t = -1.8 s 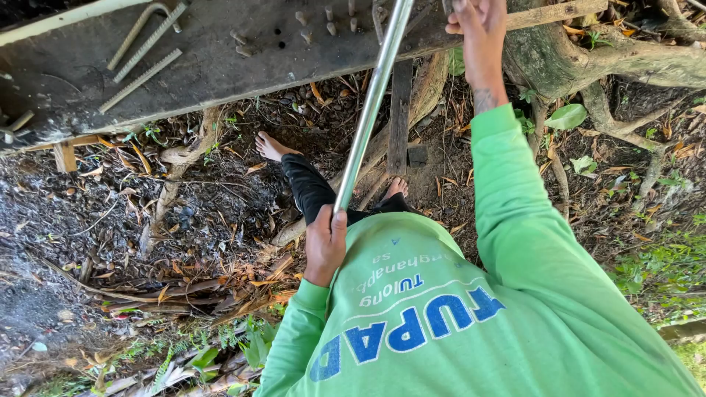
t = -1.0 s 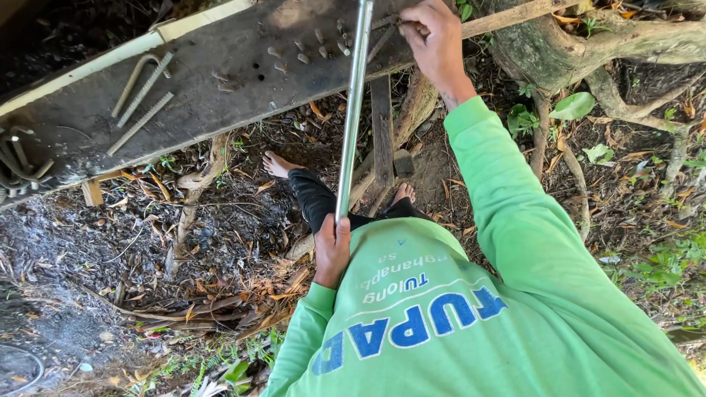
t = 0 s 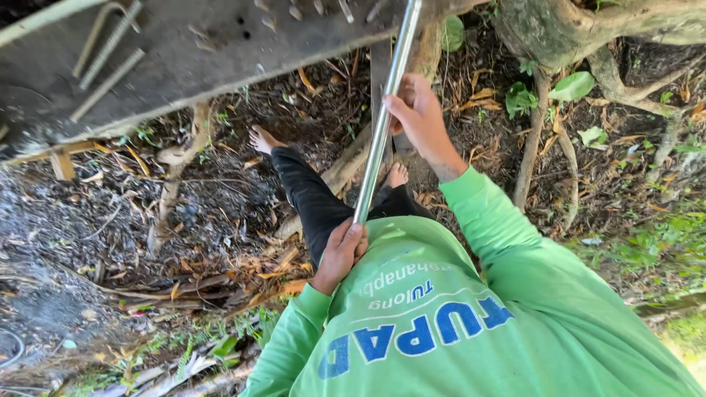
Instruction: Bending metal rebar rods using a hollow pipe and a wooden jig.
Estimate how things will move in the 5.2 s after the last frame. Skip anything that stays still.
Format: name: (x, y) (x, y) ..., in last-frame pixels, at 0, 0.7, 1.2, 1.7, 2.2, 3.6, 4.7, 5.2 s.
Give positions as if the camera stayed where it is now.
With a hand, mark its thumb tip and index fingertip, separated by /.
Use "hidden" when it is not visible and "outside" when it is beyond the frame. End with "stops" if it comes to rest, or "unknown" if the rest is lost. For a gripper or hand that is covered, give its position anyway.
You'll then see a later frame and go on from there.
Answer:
shiny hollow steel pipe: (385, 116) (469, 141) (396, 141) (392, 118) (371, 110) (398, 141) (309, 141) (279, 134)
short rebar bent into a C shape: (353, 6) hidden hidden outside outside outside stops
left hand: (358, 222)/(365, 234) (500, 220)/(513, 236) (391, 221)/(396, 236) (383, 241)/(379, 248) (331, 225)/(325, 229) (373, 256)/(375, 257) (316, 230)/(309, 233) (252, 234)/(238, 229)
right hand: (390, 97)/(396, 84) (437, 70)/(440, 36) (397, 82)/(409, 62) (363, 185)/(369, 176) (326, 175)/(333, 170) (362, 205)/(368, 199) (410, 4)/outside outside

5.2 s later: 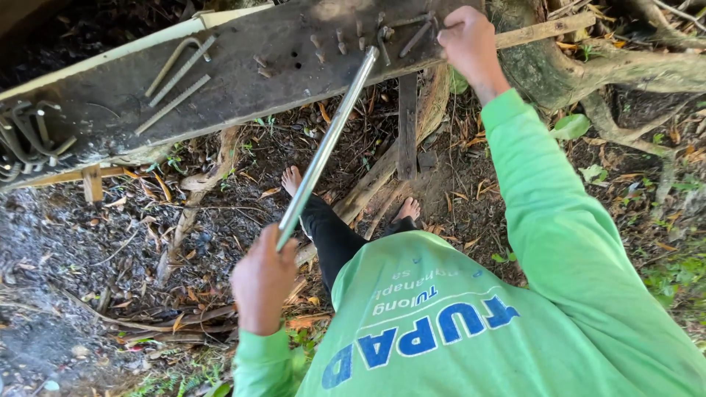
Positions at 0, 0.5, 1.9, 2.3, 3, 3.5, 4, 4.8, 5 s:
shiny hollow steel pipe: (324, 152) (319, 161) (337, 188) (341, 161) (363, 150) (347, 186) (359, 144) (341, 152) (346, 195)
left hand: (294, 241)/(281, 237) (285, 241)/(273, 235) (304, 256)/(293, 258) (299, 246)/(286, 243) (347, 220)/(341, 213) (342, 226)/(332, 233) (352, 199)/(344, 209) (340, 203)/(334, 216) (346, 239)/(337, 251)
right hand: (442, 40)/(441, 32) (382, 62)/(391, 43) (340, 171)/(338, 179) (344, 142)/(344, 147) (354, 148)/(358, 148) (450, 164)/(452, 157) (499, 153)/(501, 147) (439, 59)/(460, 19) (383, 33)/(385, 10)

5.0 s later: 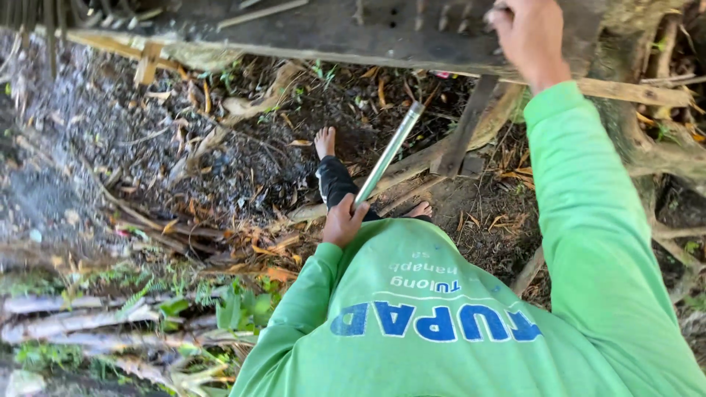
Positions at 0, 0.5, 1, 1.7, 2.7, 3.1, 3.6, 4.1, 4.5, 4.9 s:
shiny hollow steel pipe: (383, 163) (352, 160) (339, 151) (295, 126) (321, 158) (329, 133) (352, 141) (365, 135) (377, 133) (439, 47)
short rebar with a hooked end: hidden hidden hidden outside outside (546, 2) (514, 1) (538, 20) (528, 23) (518, 26)
left hand: (366, 204)/(353, 212) (341, 203)/(334, 210) (326, 190)/(322, 199) (278, 164)/(275, 171) (316, 191)/(312, 197) (324, 178)/(320, 187) (340, 181)/(333, 190) (351, 174)/(344, 182) (357, 173)/(348, 182) (389, 106)/(375, 114)
right hand: (495, 16)/outside (488, 14)/(484, 12) outside outside unknown

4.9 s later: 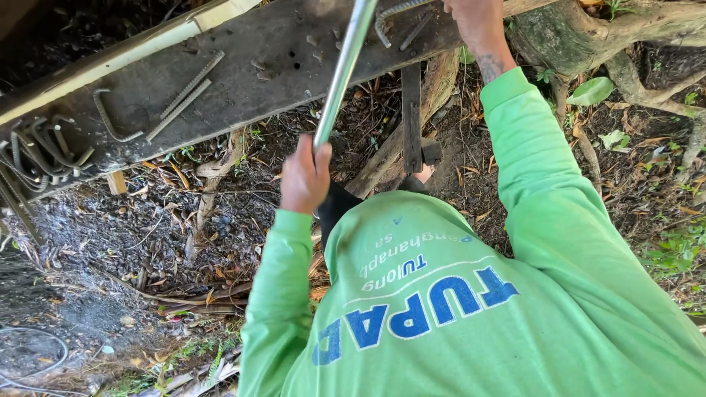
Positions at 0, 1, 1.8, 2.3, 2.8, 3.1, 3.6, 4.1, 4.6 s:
shiny hollow steel pipe: (343, 68) (377, 104) (369, 112) (444, 79) (559, 44) (554, 48) outside outside outside
short rebar with a hooked end: (410, 4) (419, 7) (417, 5) (428, 5) (428, 4) (427, 3) stops
left hand: (324, 144)/(318, 153) (357, 160)/(348, 167) (366, 171)/(362, 176) (448, 125)/(450, 125) (396, 54)/(398, 35) (391, 50)/(393, 37) (389, 51)/(393, 38) (408, 15)/(400, 4) (410, 4)/(408, 6)
right hand: outside outside (452, 4)/outside (440, 172)/(434, 150) (606, 104)/(628, 111) (604, 90)/(630, 93) (674, 6)/outside outside outside

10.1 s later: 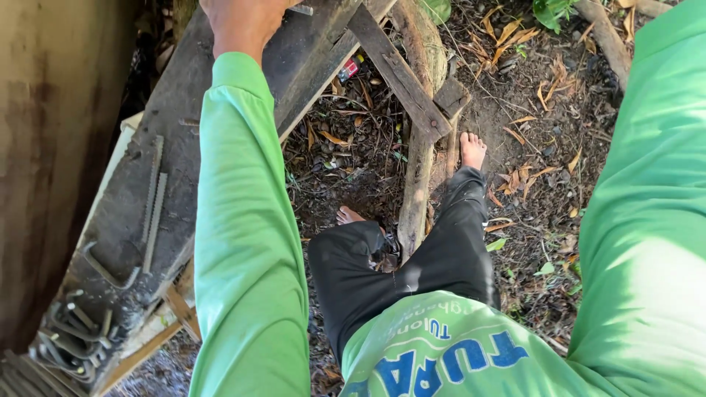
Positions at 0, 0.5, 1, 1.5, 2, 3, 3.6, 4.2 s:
shiny hollow steel pipe: hidden hidden outside outside outside (545, 16) (488, 48) (403, 101)
short rebar with a hooked end: (300, 9) outside outside outside outside (292, 7) outside outside
left hand: outside (300, 5)/(269, 5) (308, 29)/(279, 29) (308, 35)/(281, 39) (308, 25)/(283, 33) (651, 37)/(641, 17) (590, 120)/(542, 105) (453, 215)/(428, 196)

